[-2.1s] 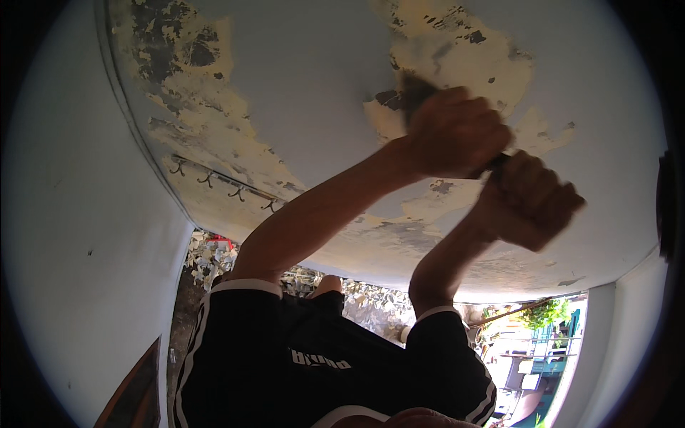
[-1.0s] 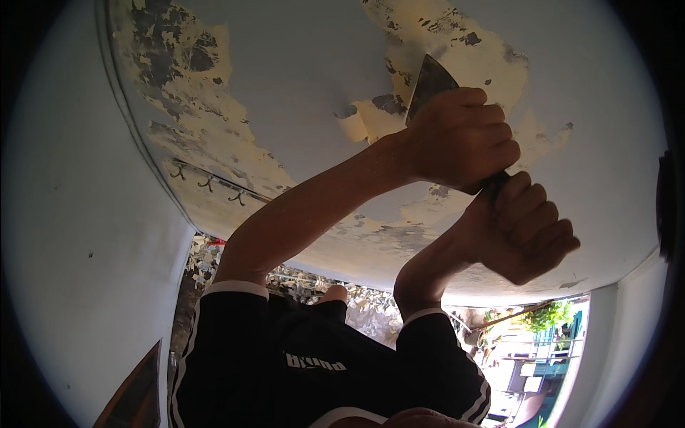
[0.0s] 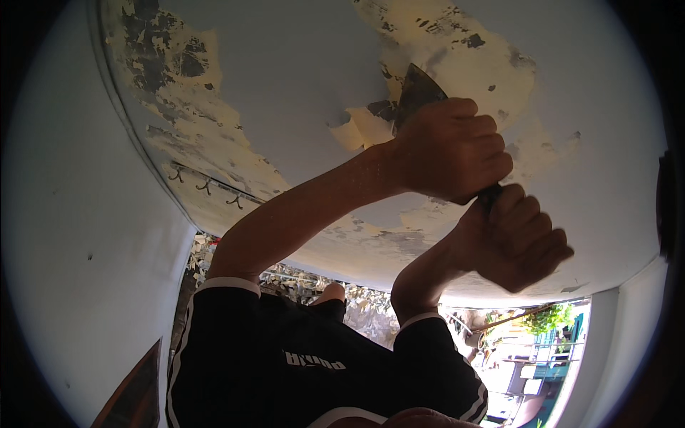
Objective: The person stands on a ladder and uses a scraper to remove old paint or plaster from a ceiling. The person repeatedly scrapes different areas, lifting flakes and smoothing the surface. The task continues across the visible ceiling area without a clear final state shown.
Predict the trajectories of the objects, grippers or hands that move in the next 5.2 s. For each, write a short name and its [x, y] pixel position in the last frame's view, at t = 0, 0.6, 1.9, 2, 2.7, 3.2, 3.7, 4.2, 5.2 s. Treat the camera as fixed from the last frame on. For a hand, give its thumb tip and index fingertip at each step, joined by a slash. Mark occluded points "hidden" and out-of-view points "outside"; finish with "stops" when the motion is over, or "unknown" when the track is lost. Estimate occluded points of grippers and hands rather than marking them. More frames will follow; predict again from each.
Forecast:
metal paint scraper with black handle: [452, 144] [417, 177] [428, 170] [431, 174] [388, 232] [417, 234] [432, 243] [396, 218] [463, 234]
left hand: [485, 169]/[480, 167] [442, 184]/[410, 133] [409, 210]/[411, 164] [403, 211]/[412, 166] [366, 243]/[389, 222] [430, 249]/[444, 242] [451, 249]/[454, 242] [427, 226]/[422, 214] [484, 250]/[496, 239]
right hand: [573, 243]/[527, 257] [427, 223]/[436, 196] [454, 208]/[447, 182] [458, 210]/[453, 185] [383, 255]/[391, 239] [421, 260]/[425, 251] [438, 272]/[442, 256] [409, 245]/[414, 233] [470, 265]/[473, 255]

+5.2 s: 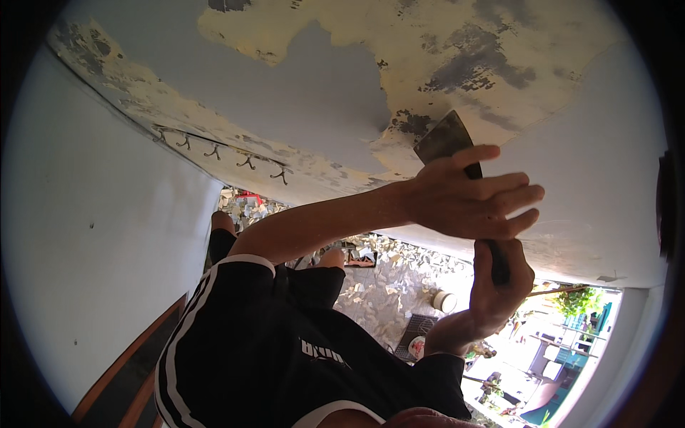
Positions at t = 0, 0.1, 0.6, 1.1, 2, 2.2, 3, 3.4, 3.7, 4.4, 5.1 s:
metal paint scraper with black handle: [471, 187] [442, 164] [463, 172] [442, 156] [463, 165] [400, 130] [482, 145] [435, 130] [476, 138] [456, 122] [501, 98]
left hand: [503, 218]/[523, 204] [487, 196]/[505, 177] [500, 191]/[524, 182] [489, 181]/[495, 156] [506, 211]/[541, 187] [474, 170]/[493, 134] [516, 189]/[557, 171] [502, 197]/[543, 169] [537, 183]/[576, 151] [506, 140]/[503, 113] [444, 83]/[449, 60]
right hand: [479, 238]/[484, 222] [458, 222]/[465, 203] [476, 226]/[485, 209] [469, 217]/[474, 204] [473, 213]/[479, 200] [439, 182]/[442, 174] [495, 208]/[500, 198] [457, 208]/[463, 187] [499, 212]/[509, 193] [487, 174]/[501, 159] unknown

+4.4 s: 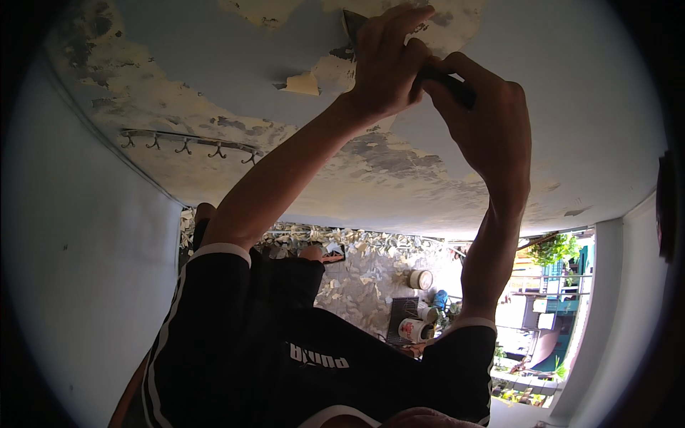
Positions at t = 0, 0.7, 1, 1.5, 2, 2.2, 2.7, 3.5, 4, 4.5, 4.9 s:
metal paint scraper with black handle: [401, 59] [427, 24] outside outside outside outside outside outside [379, 12] outside [364, 15]
left hand: [440, 67]/[433, 47] [389, 32]/[391, 15] [351, 4]/outside [343, 2]/outside outside outside [347, 7]/outside outside [335, 16]/[337, 10] outside [320, 21]/[318, 16]
right hand: [432, 84]/[439, 75] outside/[481, 10] outside outside outside outside outside outside outside outside outside

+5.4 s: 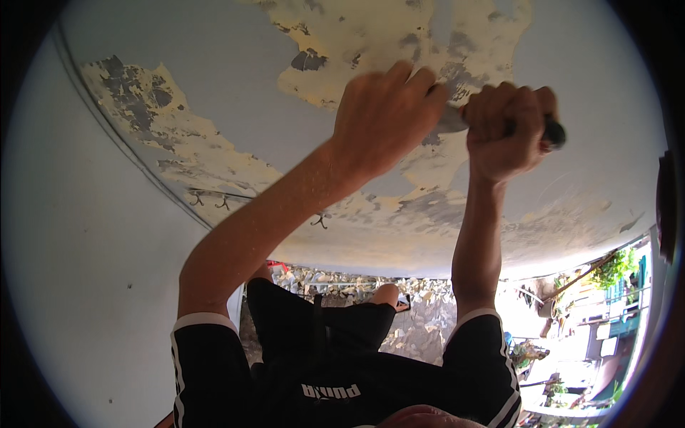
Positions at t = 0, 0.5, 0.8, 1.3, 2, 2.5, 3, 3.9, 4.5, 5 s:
metal paint scraper with black handle: [462, 112] [448, 126] [455, 125] [448, 135] [427, 133] [447, 129] [443, 126] [418, 125] [426, 130] [410, 124]
left hand: [433, 108]/[428, 94] [452, 167]/[437, 125] [453, 172]/[441, 128] [426, 175]/[423, 136] [429, 176]/[421, 134] [435, 177]/[435, 131] [441, 179]/[437, 131] [418, 179]/[410, 132] [418, 186]/[420, 138] [414, 184]/[416, 137]
right hand: [519, 93]/[521, 123] [523, 111]/[514, 137] [532, 118]/[521, 141] [526, 134]/[511, 152] [500, 128]/[484, 138] [524, 135]/[510, 147] [518, 124]/[504, 140] [486, 109]/[475, 128] [499, 124]/[490, 140] [481, 116]/[468, 134]

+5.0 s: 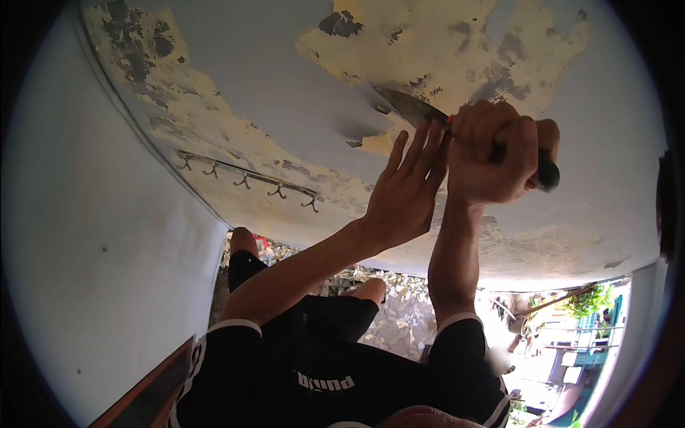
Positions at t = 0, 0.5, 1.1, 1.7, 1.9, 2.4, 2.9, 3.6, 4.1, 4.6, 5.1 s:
metal paint scraper with black handle: [444, 122] [481, 138] [461, 132] [444, 150] [400, 176] [416, 270] [415, 256] [365, 216] [348, 211] [295, 201] [274, 180]
left hand: [428, 185]/[443, 137] [437, 187]/[457, 138] [438, 194]/[453, 144] [382, 220]/[389, 178] [397, 229]/[397, 186] [410, 266]/[425, 260] [416, 263]/[419, 258] [360, 228]/[372, 204] [343, 227]/[351, 204] [281, 217]/[295, 189] [251, 194]/[269, 170]
right hand: [530, 135]/[510, 150] [559, 163]/[548, 175] [526, 142]/[530, 157] [502, 171]/[487, 181] [436, 171]/[431, 179] [453, 279]/[440, 283] [420, 280]/[425, 262] [363, 225]/[352, 229] [342, 222]/[333, 216] [289, 200]/[277, 208] [265, 181]/[249, 186]

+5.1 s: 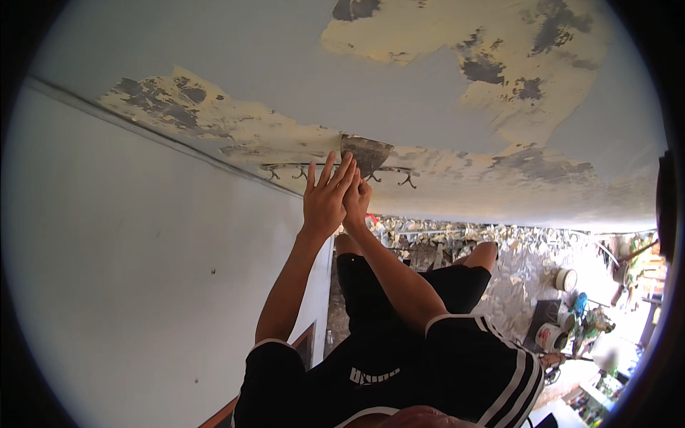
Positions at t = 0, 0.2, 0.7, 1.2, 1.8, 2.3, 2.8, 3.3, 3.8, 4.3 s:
metal paint scraper with black handle: [362, 171] [354, 175] [348, 174] [368, 147] [421, 184] [426, 179] [420, 129] [449, 162] [457, 155] [461, 157]
left hand: [342, 191]/[354, 164] [333, 195]/[344, 170] [328, 190]/[343, 167] [338, 169]/[356, 144] [415, 193]/[424, 161] [424, 188]/[426, 156] [423, 154]/[409, 102] [453, 184]/[428, 140] [484, 170]/[433, 131] [485, 172]/[438, 132]
right hand: [353, 174]/[339, 182] [347, 171]/[331, 180] [348, 174]/[328, 178] [359, 146]/[338, 156] [422, 192]/[416, 178] [425, 179]/[415, 173] [421, 144]/[405, 138] [463, 201]/[455, 154] [476, 189]/[465, 157] [484, 189]/[470, 160]

